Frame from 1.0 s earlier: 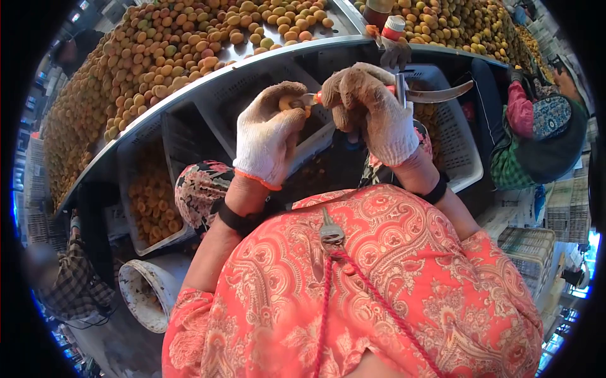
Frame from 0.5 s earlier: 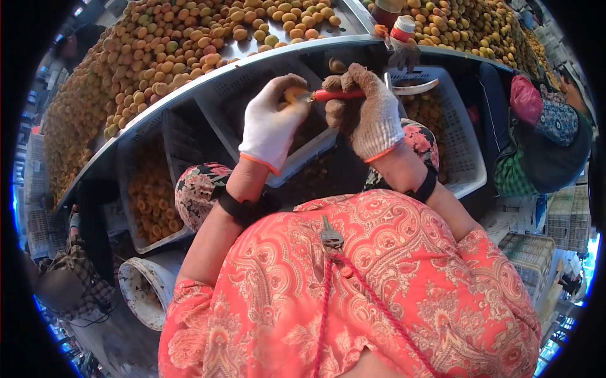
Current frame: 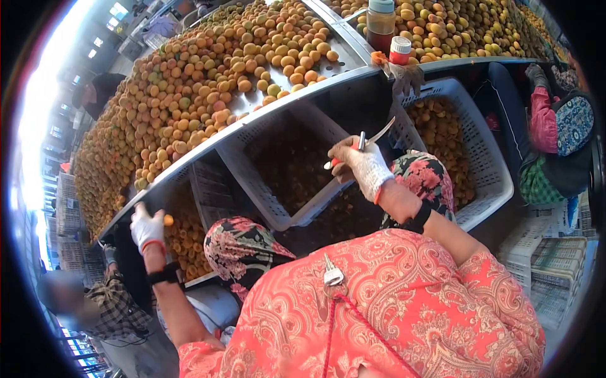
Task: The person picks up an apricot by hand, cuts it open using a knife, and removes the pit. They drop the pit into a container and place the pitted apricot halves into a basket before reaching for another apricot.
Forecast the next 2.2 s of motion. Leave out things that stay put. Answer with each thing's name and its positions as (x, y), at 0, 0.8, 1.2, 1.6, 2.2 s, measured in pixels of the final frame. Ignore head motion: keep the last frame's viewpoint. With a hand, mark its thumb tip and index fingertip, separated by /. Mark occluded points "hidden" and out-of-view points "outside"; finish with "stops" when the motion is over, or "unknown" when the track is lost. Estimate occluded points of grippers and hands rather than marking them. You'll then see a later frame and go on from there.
red-handled curved knife: (360, 146) (355, 138) (356, 131) (309, 182) (300, 189)
whole orange apricot: hidden hidden (293, 95) (262, 168) (261, 172)
left hand: (156, 204)/(143, 194) (306, 77)/(304, 75) (291, 90)/(296, 80) (266, 183)/(259, 152) (275, 181)/(257, 159)
right hand: (333, 146)/(335, 150) (341, 144)/(341, 149) (347, 139)/(344, 142) (309, 200)/(319, 205) (300, 207)/(309, 205)

